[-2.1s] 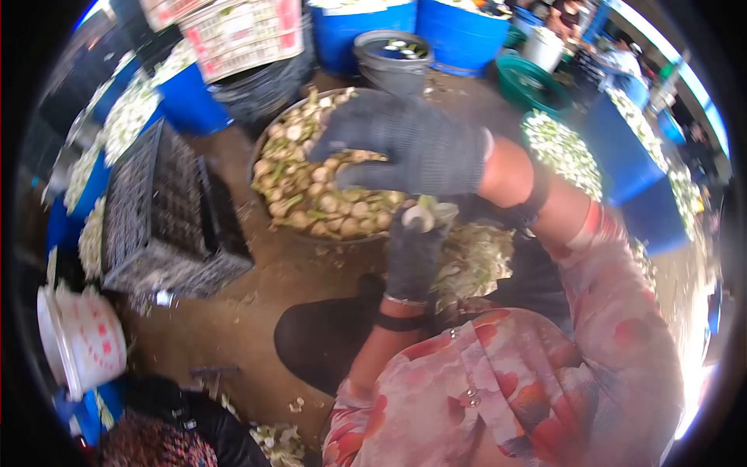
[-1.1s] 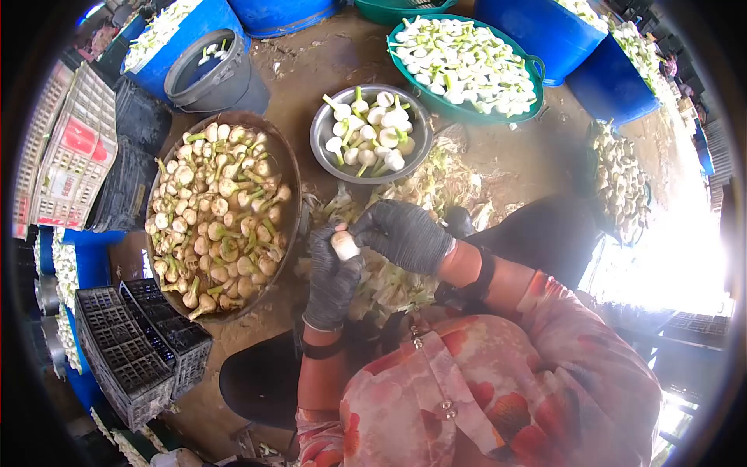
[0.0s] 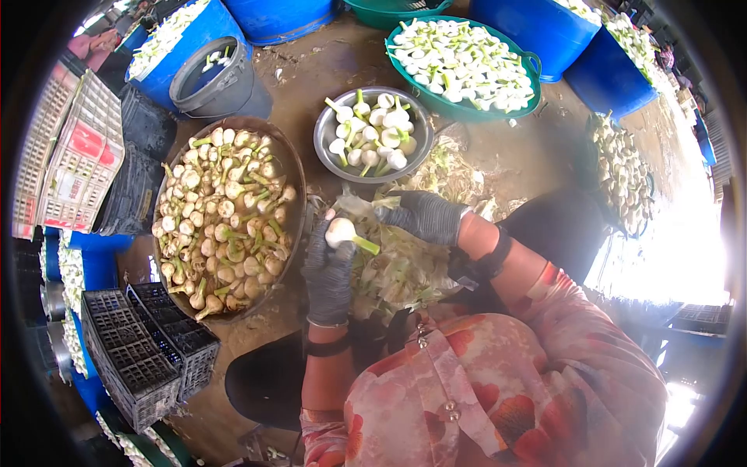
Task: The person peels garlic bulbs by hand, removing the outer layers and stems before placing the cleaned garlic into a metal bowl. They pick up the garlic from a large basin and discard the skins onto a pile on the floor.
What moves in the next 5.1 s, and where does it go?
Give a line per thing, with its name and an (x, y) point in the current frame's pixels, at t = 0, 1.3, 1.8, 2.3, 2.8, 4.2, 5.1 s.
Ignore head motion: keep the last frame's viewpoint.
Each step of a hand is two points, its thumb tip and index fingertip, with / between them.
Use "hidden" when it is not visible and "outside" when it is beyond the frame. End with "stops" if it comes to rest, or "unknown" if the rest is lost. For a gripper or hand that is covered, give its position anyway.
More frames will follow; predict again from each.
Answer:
garlic bulb with green stem: (342, 233) (357, 238) (346, 239) (331, 184) hidden hidden hidden
garlic bulb with green stem: hidden hidden hidden hidden hidden (329, 246) (358, 261)
left hand: (347, 240)/(334, 219) (364, 250)/(347, 221) (357, 248)/(325, 216) (326, 238)/(298, 217) (285, 253)/(270, 239) (333, 247)/(322, 231) (372, 272)/(354, 236)
right hand: (377, 223)/(384, 215) (380, 203)/(383, 194) (359, 233)/(367, 230) (317, 167)/(323, 179) (282, 216)/(281, 211) (346, 238)/(351, 230) (367, 252)/(368, 236)

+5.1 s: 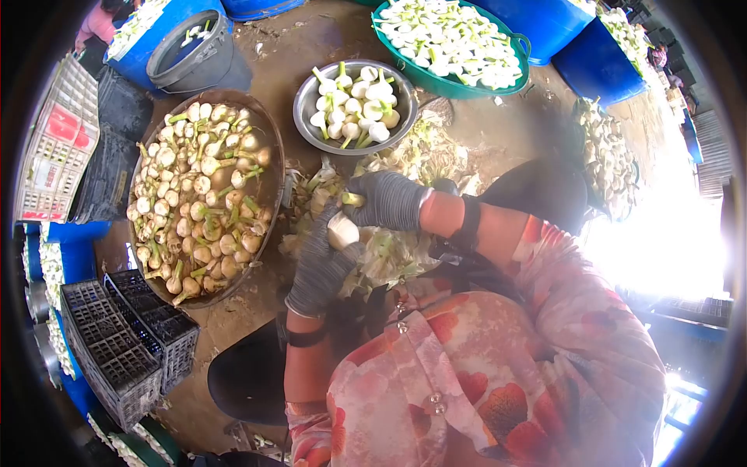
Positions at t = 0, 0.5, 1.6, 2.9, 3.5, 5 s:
garlic bulb with green stem: (342, 231) (346, 234) (280, 230) hidden (341, 263) (319, 254)
garlic bulb with short green stem: (351, 198) (369, 219) (375, 201) (333, 215) (332, 218) (301, 220)
left hand: (356, 243)/(338, 205) (358, 241)/(331, 196) (262, 223)/(277, 207) (339, 218)/(323, 205) (330, 224)/(325, 194) (298, 224)/(295, 205)
right hand: (352, 222)/(352, 205) (368, 233)/(363, 217) (362, 222)/(367, 222) (352, 207)/(355, 201) (358, 200)/(354, 189) (369, 252)/(365, 234)

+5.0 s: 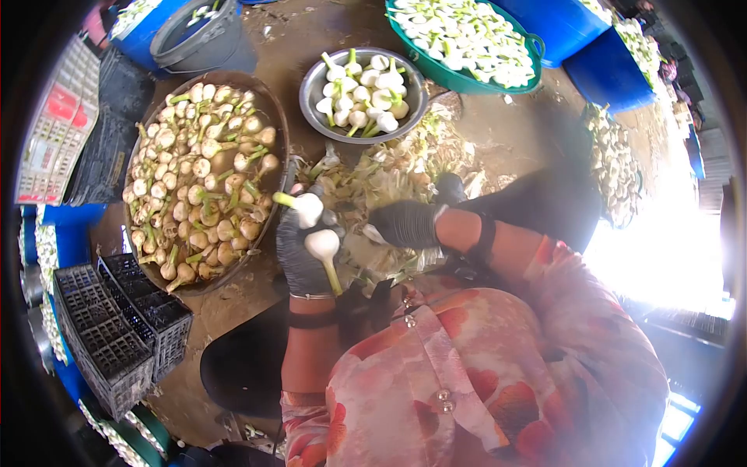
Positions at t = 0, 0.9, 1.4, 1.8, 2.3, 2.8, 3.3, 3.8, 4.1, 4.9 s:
garlic bulb with short stem: hidden hidden hidden (284, 189) (302, 199) (335, 207) (348, 215) (349, 216) (349, 205) (336, 199)
left hand: (304, 213)/(300, 192) (324, 202)/(307, 187) (297, 198)/(287, 193) (277, 202)/(263, 183) (309, 213)/(288, 188) (331, 220)/(324, 188) (365, 224)/(333, 178) (359, 233)/(335, 185) (359, 219)/(342, 185) (335, 205)/(322, 181)
right hand: (375, 245)/(371, 226) (303, 67)/(302, 73) (271, 178)/(273, 171) (276, 188)/(276, 186) (323, 187)/(318, 179) (373, 179)/(372, 188) (363, 209)/(363, 197) (363, 209)/(367, 200) (364, 202)/(372, 196) (345, 187)/(342, 185)

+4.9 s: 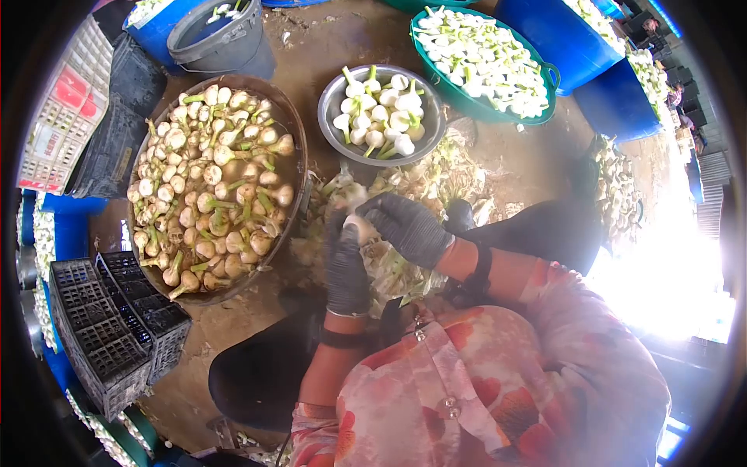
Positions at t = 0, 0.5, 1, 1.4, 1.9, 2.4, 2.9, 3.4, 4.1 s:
garlic bulb with green stem: hidden hidden hidden hidden (325, 217) (366, 225) (365, 233) (387, 246) (398, 256)
left hand: (358, 233)/(345, 207) (349, 225)/(347, 214) (321, 227)/(323, 214) (305, 232)/(290, 217) (322, 225)/(314, 207) (372, 236)/(360, 209) (385, 252)/(378, 229) (390, 246)/(385, 225) (410, 261)/(399, 241)
right hand: (372, 217)/(366, 214) (427, 88)/(421, 79) (269, 148)/(269, 140) (279, 178)/(280, 176) (350, 194)/(351, 186) (392, 220)/(393, 212) (411, 229)/(408, 212) (423, 245)/(417, 237) (416, 248)/(415, 238)

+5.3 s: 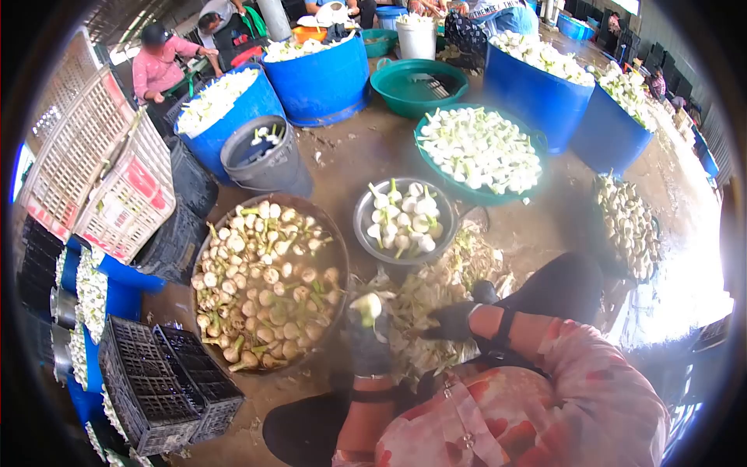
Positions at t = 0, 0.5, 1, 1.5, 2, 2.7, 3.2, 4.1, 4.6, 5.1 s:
garlic bulb with green stem: (366, 308) (379, 302) (442, 159) hidden hidden hidden hidden hidden hidden hidden
large garlic bulb with long stem: (331, 276) (331, 276) (331, 276) (340, 287) (352, 301) (390, 306) (390, 313) (404, 320) (407, 321) (398, 319)
left hand: (384, 304)/(365, 292) (379, 302)/(356, 284) (370, 302)/(370, 297) (371, 324)/(359, 306) (327, 309)/(355, 295) (398, 310)/(387, 300) (403, 313)/(399, 295) (415, 326)/(405, 301) (428, 330)/(412, 302) (413, 330)/(401, 301)
right hand: (429, 331)/(430, 316) (393, 327)/(398, 323) (430, 198)/(432, 198) (332, 293)/(332, 274) (372, 297)/(358, 287) (411, 300)/(413, 295) (422, 294)/(414, 278) (427, 314)/(426, 306) (431, 320)/(420, 316) (420, 315)/(416, 304)

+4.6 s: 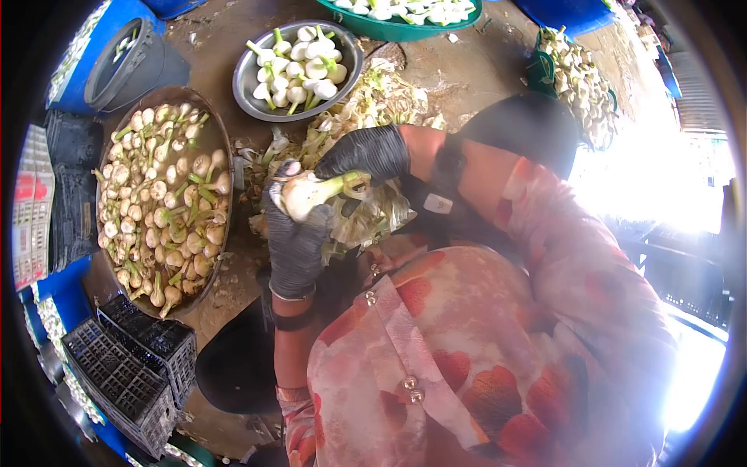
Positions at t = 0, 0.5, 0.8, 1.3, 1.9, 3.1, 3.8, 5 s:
large garlic bulb with long stem: (303, 194) (291, 194) (289, 192) (251, 201) (264, 181) hidden hidden hidden
garlic bulb with green stem: hidden hidden hidden hidden hidden hidden (233, 188) (270, 181)
left hand: (325, 206)/(294, 168) (310, 206)/(282, 170) (298, 196)/(281, 171) (225, 195)/(242, 185) (262, 197)/(237, 183) (279, 213)/(267, 199) (228, 206)/(234, 180) (278, 188)/(268, 165)
right hand: (334, 186)/(319, 183) (313, 184)/(307, 168) (332, 195)/(311, 189) (343, 205)/(336, 175) (294, 182)/(289, 161) (214, 160)/(212, 157) (235, 185)/(228, 174) (318, 111)/(318, 98)

